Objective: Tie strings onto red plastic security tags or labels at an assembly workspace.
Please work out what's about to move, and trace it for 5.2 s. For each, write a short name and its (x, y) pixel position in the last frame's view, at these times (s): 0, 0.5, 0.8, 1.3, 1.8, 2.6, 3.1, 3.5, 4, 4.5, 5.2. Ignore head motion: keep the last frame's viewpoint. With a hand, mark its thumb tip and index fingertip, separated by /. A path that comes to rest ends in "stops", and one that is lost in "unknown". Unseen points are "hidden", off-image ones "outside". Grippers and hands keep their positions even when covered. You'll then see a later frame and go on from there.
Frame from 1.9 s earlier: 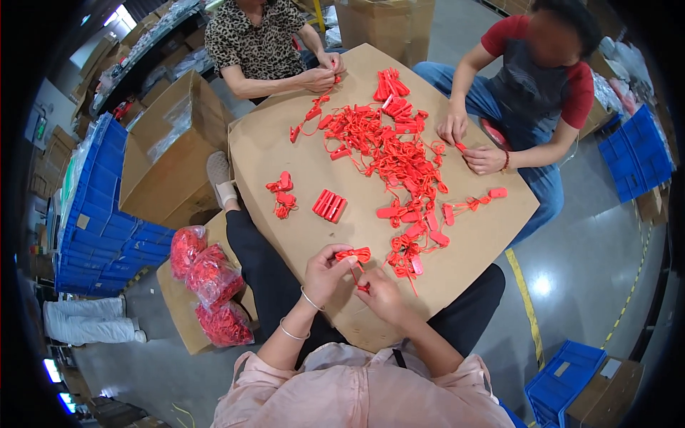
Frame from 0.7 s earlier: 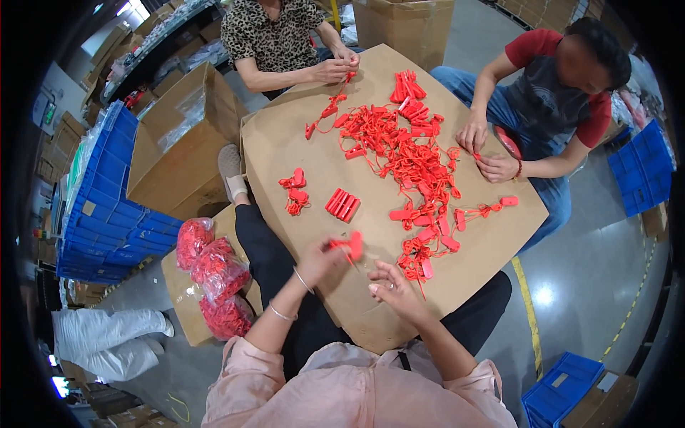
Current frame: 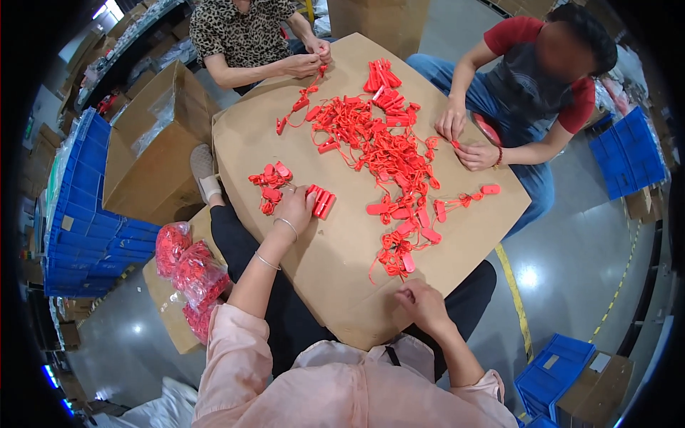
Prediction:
row of red plastic tags: (320, 201) (336, 217) (335, 217) (331, 220) stops
red plastic tag: hidden hidden hidden (318, 216) (312, 218) (352, 263) (365, 276) (368, 276) (367, 277) (369, 278) (378, 266)
red cord bundle with clasp: (386, 260) (386, 260) (391, 266) (376, 289) (338, 310) (367, 295) stops
left hand: (312, 195)/(306, 189) (330, 208)/(321, 204) (330, 210)/(327, 213) (327, 218)/(311, 218) (322, 220)/(312, 220) (354, 269)/(361, 263) (364, 278)/(370, 269) (366, 279)/(372, 270) (370, 278)/(375, 271) (371, 280)/(375, 272) (380, 271)/(386, 256)
right hand: (398, 300)/(400, 290) (404, 286)/(407, 284) (384, 311)/(386, 309) (356, 351)/(345, 345) (342, 350)/(333, 346) (380, 276)/(380, 274) (381, 278)/(380, 269) (384, 278)/(382, 271) (382, 281)/(383, 278) (381, 281)/(383, 278) (385, 288)/(383, 285)

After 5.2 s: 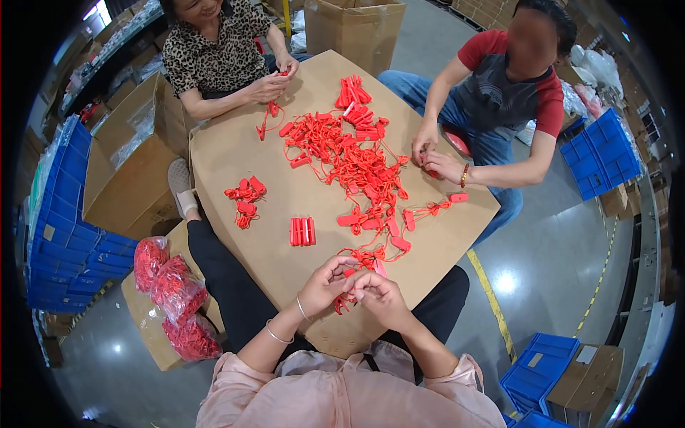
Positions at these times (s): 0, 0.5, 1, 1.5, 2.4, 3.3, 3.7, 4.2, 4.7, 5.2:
red plastic tag: (350, 274) (358, 283) (351, 273) (365, 305) (350, 264) (352, 294) (353, 293) (364, 302) (354, 291) (352, 310)
red cord bundle with clasp: (342, 303) (336, 308) (329, 309) (328, 312) (339, 308) (338, 309) (340, 306) (339, 305) (337, 304) (348, 293)
left hand: (352, 278)/(358, 264) (346, 287)/(346, 291) (341, 282)/(348, 285) (353, 300)/(357, 304) (345, 279)/(349, 276) (349, 283)/(350, 281) (348, 280)/(351, 278) (356, 286)/(355, 296) (337, 274)/(339, 279) (344, 306)/(342, 311)
right hand: (357, 294)/(356, 291) (387, 265)/(384, 266) (350, 302)/(344, 298) (370, 275)/(366, 273) (358, 284)/(359, 279) (360, 282)/(357, 276) (361, 276)/(359, 273) (358, 275)/(354, 275) (356, 300)/(356, 289) (360, 316)/(354, 309)

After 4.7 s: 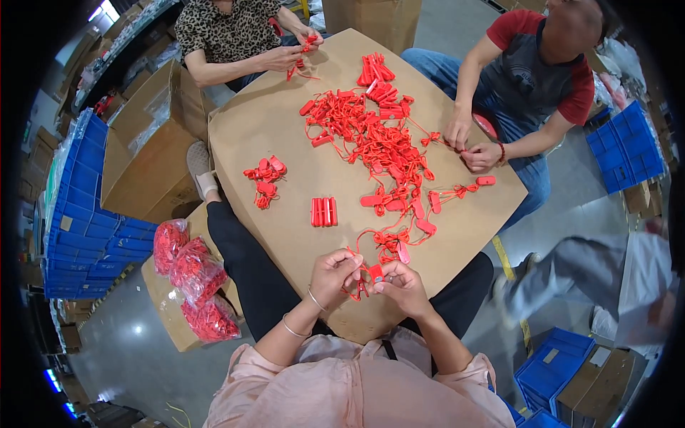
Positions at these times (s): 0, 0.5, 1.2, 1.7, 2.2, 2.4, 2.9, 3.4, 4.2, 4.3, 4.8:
red plastic tag: (376, 275) (372, 294) (355, 275) (352, 284) (358, 280) (358, 281) (356, 277) (358, 286) (360, 277) (358, 274) (283, 173)
red cord bundle with clasp: (358, 288) (369, 277) (385, 263) (373, 272) (369, 255) (373, 261) (359, 251) (349, 254) (341, 269) (339, 264) (264, 172)
left hand: (358, 257)/(360, 263) (364, 291)/(362, 296) (358, 283)/(363, 277) (353, 270)/(355, 269) (361, 260)/(361, 251) (353, 251)/(350, 239) (356, 256)/(357, 245) (335, 250)/(337, 242) (350, 276)/(349, 268) (349, 271)/(348, 264) (290, 186)/(284, 177)
right hand: (377, 285)/(377, 274) (381, 302)/(374, 294) (389, 269)/(389, 260) (386, 276)/(382, 269) (377, 262)/(376, 251) (379, 266)/(377, 255) (378, 262)/(376, 249) (355, 283)/(357, 275) (363, 267)/(362, 260) (360, 266)/(358, 257) (364, 298)/(360, 292)

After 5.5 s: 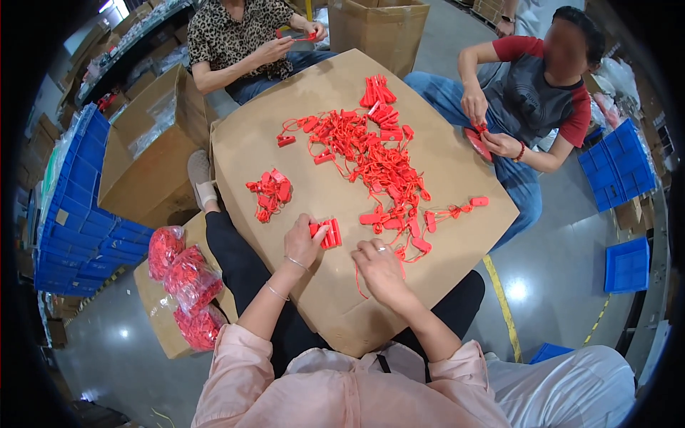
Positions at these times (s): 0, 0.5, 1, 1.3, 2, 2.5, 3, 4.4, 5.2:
red plastic tag: (316, 231) (310, 268) (318, 273) (324, 277) (344, 286) (344, 291) (352, 289) (406, 300) (391, 283)
red cord bundle with clasp: (379, 262) (376, 264) (374, 263) (376, 262) (376, 262) (375, 263) (382, 263) hidden (384, 302)
left hand: (326, 226)/(311, 223) (311, 262)/(315, 257) (313, 276)/(318, 267) (318, 280)/(325, 270) (338, 287)/(346, 278) (342, 291)/(351, 284) (352, 292)/(360, 286) (390, 307)/(408, 290) (397, 268)/(399, 267)
right hand: (364, 262)/(361, 253) (367, 300)/(367, 294) (350, 304)/(347, 300) (355, 301)/(355, 299) (359, 290)/(359, 286) (361, 294)/(361, 290) (366, 292)/(367, 290) (391, 316)/(392, 314) (416, 257)/(409, 265)

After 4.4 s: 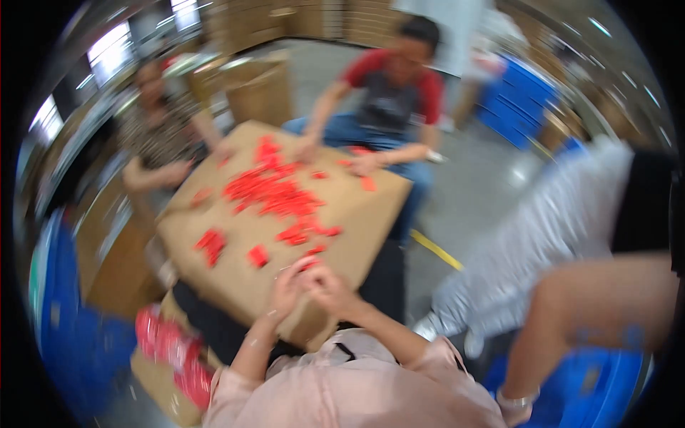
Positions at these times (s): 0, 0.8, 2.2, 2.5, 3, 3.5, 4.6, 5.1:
red plastic tag: (310, 264) (306, 265) (280, 264) (272, 254) hidden hidden (208, 195) (188, 193)
red cord bundle with clasp: hidden (305, 279) (274, 277) (259, 256) hidden hidden (193, 194) (168, 218)
left hand: (304, 276)/(311, 259) (306, 254)/(311, 255) (277, 264)/(281, 266) (271, 256)/(274, 256) (239, 305)/(245, 304) (230, 270)/(236, 273) (196, 197)/(200, 198) (194, 182)/(201, 189)
right hand: (309, 283)/(309, 282) (315, 240)/(313, 248) (266, 244)/(269, 244) (256, 236)/(262, 237) (247, 281)/(250, 280) (243, 258)/(246, 258) (241, 177)/(243, 174) (193, 194)/(197, 194)

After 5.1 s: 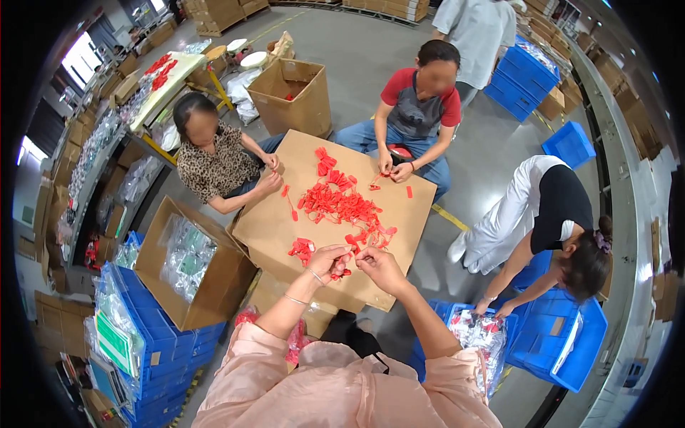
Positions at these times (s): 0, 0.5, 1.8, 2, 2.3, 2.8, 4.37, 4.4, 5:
red plastic tag: (348, 257) (355, 267) (277, 311) (286, 314) (290, 314) (320, 309) (360, 273) (362, 273) (377, 272)
red cord bundle with clasp: (339, 274) (336, 277) (271, 319) (279, 320) (282, 321) (310, 315) hidden hidden hidden
left hand: (347, 248)/(351, 250) (351, 264)/(354, 265) (272, 312)/(274, 313) (279, 314)/(282, 314) (284, 314)/(286, 315) (315, 309)/(317, 309) (363, 273)/(359, 274) (364, 269)/(359, 270) (378, 267)/(376, 268)
right hand: (359, 261)/(360, 260) (357, 243)/(355, 241) (294, 363)/(296, 364) (289, 360)/(289, 358) (291, 360)/(286, 352) (279, 344)/(281, 336) (330, 411)/(332, 413) (316, 415)/(318, 416) (284, 419)/(280, 419)

